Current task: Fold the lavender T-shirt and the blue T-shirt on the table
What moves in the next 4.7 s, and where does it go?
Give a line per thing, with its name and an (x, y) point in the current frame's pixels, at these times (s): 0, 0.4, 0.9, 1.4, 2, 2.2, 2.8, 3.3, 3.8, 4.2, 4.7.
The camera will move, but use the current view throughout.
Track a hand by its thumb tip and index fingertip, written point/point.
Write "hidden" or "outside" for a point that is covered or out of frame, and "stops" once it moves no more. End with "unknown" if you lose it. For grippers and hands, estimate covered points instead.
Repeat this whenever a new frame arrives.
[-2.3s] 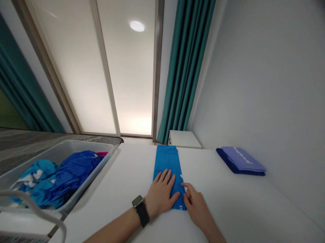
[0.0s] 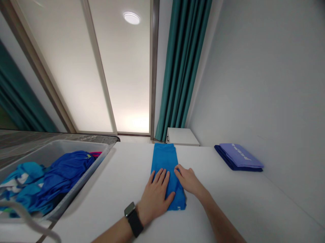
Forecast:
blue T-shirt with white print: (167, 173) (167, 173) (167, 173) (167, 173) (168, 176) (167, 176) (167, 175) (167, 176) (168, 179) stops
left hand: (174, 193)/(171, 173) (176, 194)/(171, 174) (174, 193)/(170, 175) (173, 193)/(169, 174) (161, 176)/(163, 165) (151, 166)/(157, 161) (151, 168)/(158, 163) (148, 168)/(155, 161) (149, 166)/(155, 160) (159, 172)/(160, 174) (158, 169)/(159, 175)
right hand: (175, 171)/(174, 172) (175, 174)/(172, 169) (184, 191)/(187, 204) (183, 194)/(181, 202) (190, 200)/(191, 208) (187, 189)/(184, 191) (158, 188)/(159, 173) (160, 192)/(159, 176) (165, 191)/(163, 176) (186, 172)/(183, 175) (179, 175)/(181, 180)

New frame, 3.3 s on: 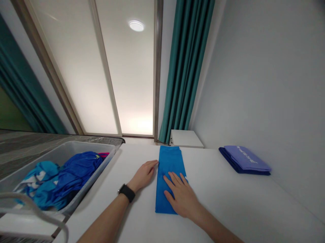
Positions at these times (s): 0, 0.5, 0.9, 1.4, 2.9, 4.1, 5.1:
left hand: (153, 169)/(159, 162) (154, 167)/(159, 161) (164, 173)/(164, 174) (163, 169)/(164, 175) (163, 172)/(163, 173) unknown
right hand: (165, 192)/(164, 177) (170, 191)/(167, 177) (190, 173)/(187, 176) (183, 176)/(186, 181) (172, 192)/(173, 177) (173, 191)/(175, 177) (192, 189)/(189, 178)

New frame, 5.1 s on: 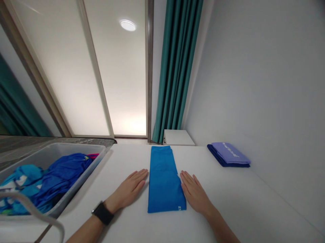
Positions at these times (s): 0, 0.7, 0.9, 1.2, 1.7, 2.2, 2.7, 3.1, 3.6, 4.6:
blue T-shirt with white print: (165, 178) (165, 178) (164, 178) (164, 177) (163, 175) (165, 184) (167, 179) (167, 184) (167, 195) (167, 193)
left hand: (145, 182)/(150, 173) (158, 219)/(167, 189) (159, 220)/(167, 189) (158, 217)/(167, 190) (156, 207)/(166, 189) (149, 209)/(163, 194) (153, 190)/(150, 199) (154, 191)/(149, 203) (153, 170)/(154, 172) (153, 167)/(153, 175)
right hand: (181, 183)/(179, 174) (172, 212)/(169, 202) (174, 207)/(169, 200) (176, 203)/(170, 202) (173, 200)/(164, 193) (179, 213)/(170, 210) (168, 167)/(167, 168) (167, 166)/(168, 170) (168, 168)/(169, 176) (159, 167)/(162, 171)

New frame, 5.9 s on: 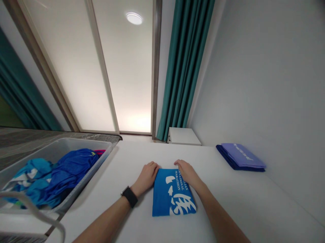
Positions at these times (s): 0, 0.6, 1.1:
left hand: (158, 167)/(159, 173) (156, 172)/(162, 172) (153, 171)/(156, 173)

